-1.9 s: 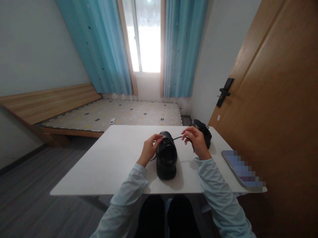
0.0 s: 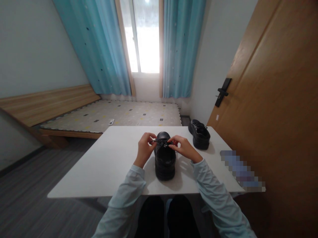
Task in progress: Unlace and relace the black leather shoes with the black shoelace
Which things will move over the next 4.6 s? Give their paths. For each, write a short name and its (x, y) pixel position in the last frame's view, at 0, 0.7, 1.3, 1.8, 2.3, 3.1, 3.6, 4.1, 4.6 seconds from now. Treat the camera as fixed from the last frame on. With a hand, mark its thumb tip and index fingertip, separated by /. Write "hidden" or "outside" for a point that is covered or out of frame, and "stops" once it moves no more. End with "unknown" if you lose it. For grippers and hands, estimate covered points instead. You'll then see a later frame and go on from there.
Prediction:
black shoelace: (160, 141) (161, 141) (165, 142) (168, 142) (170, 142) (172, 140) (175, 135) (177, 132) (171, 134)
left hand: (155, 141)/(155, 139) (158, 137)/(157, 138) (147, 134)/(151, 136) (162, 141)/(159, 143) (165, 144)/(162, 141) (165, 144)/(162, 142) (165, 144)/(163, 142) (164, 144)/(162, 142) (162, 142)/(159, 144)
right hand: (169, 146)/(168, 143) (169, 146)/(169, 142) (169, 144)/(169, 139) (172, 142)/(173, 143) (171, 141)/(172, 142) (175, 142)/(176, 135) (181, 134)/(183, 130) (187, 131)/(187, 127) (169, 143)/(172, 133)

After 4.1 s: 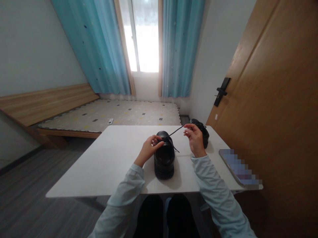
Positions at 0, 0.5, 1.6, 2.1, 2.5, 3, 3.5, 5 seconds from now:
black shoelace: (176, 131) (170, 133) (162, 139) (161, 140) (158, 139) (154, 138) (164, 139) (171, 138)
left hand: (163, 143)/(161, 141) (162, 141)/(159, 143) (158, 140)/(154, 139) (155, 142)/(155, 139) (147, 140)/(149, 137) (136, 136)/(135, 131) (154, 136)/(157, 137) (165, 145)/(162, 140)
right hand: (186, 129)/(186, 126) (168, 142)/(171, 132) (169, 144)/(171, 143) (170, 144)/(174, 144) (170, 144)/(174, 144) (171, 144)/(175, 144) (171, 139)/(173, 141) (174, 137)/(175, 132)

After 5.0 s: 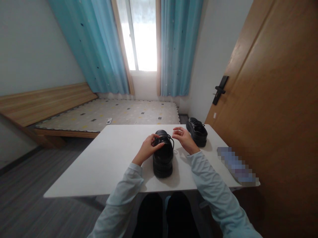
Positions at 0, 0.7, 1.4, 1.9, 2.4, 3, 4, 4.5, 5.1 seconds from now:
black shoelace: (169, 137) (171, 136) (175, 130) (176, 124) (175, 139) (160, 137) (161, 137) (159, 136) (154, 135)
left hand: (163, 144)/(160, 139) (164, 144)/(160, 139) (163, 144)/(159, 139) (163, 144)/(159, 139) (158, 138)/(158, 138) (156, 139)/(155, 140) (158, 141)/(154, 140) (155, 140)/(154, 138) (149, 135)/(149, 135)
right hand: (172, 135)/(173, 131) (173, 135)/(175, 134) (187, 127)/(190, 124) (188, 125)/(190, 122) (176, 131)/(177, 130) (165, 147)/(165, 138) stops

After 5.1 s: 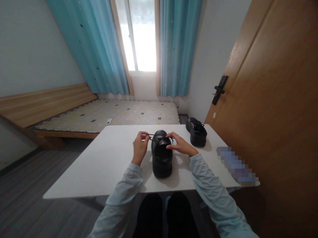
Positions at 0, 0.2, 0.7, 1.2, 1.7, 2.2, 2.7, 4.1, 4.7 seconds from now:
black shoelace: (154, 136) (150, 135) (146, 134) (146, 140) (163, 136) (164, 136) (166, 135) (182, 131) (206, 134)
left hand: (149, 136)/(148, 135) (142, 135)/(142, 134) (131, 135)/(129, 133) (133, 134)/(130, 132) (154, 137)/(157, 136) (159, 140)/(161, 141) (159, 140)/(161, 142) (158, 140)/(159, 141) (157, 140)/(159, 141)
right hand: (166, 147)/(166, 138) (166, 147)/(167, 138) (167, 147)/(168, 138) (167, 142)/(167, 136) (170, 137)/(169, 138) (169, 137)/(170, 139) (170, 136)/(172, 137) (206, 123)/(207, 125) (233, 131)/(234, 133)

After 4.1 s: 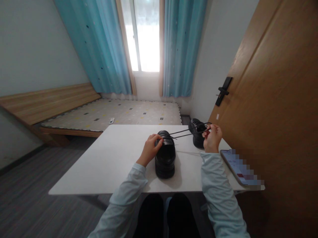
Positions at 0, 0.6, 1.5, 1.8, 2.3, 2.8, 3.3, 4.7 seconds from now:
black shoelace: (186, 132) (211, 136) (200, 142) (178, 142) (180, 120) (176, 118) (181, 121) (186, 131)
left hand: (162, 140)/(163, 141) (161, 140)/(162, 141) (163, 141)/(163, 134) (179, 145)/(167, 122) (172, 133)/(175, 138) (169, 121)/(172, 122) (178, 115)/(182, 117) (178, 133)/(180, 127)
right hand: (210, 125)/(212, 126) (239, 133)/(240, 135) (214, 118)/(215, 120) (168, 131)/(169, 130) (191, 102)/(190, 102) (185, 117)/(184, 114) (167, 137)/(170, 139) (180, 130)/(179, 129)

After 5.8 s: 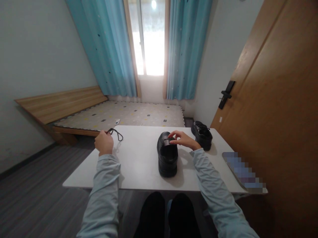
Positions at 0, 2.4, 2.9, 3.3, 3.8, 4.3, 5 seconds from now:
black shoelace: (114, 134) (108, 144) stops
dark gray insole: hidden hidden hidden hidden (167, 144) (157, 133) (117, 124)
left hand: (110, 133)/(108, 134) (169, 156)/(172, 157) (170, 150)/(170, 151) (173, 149)/(176, 149) (166, 144)/(171, 141) (150, 116)/(151, 115) (115, 127)/(116, 125)

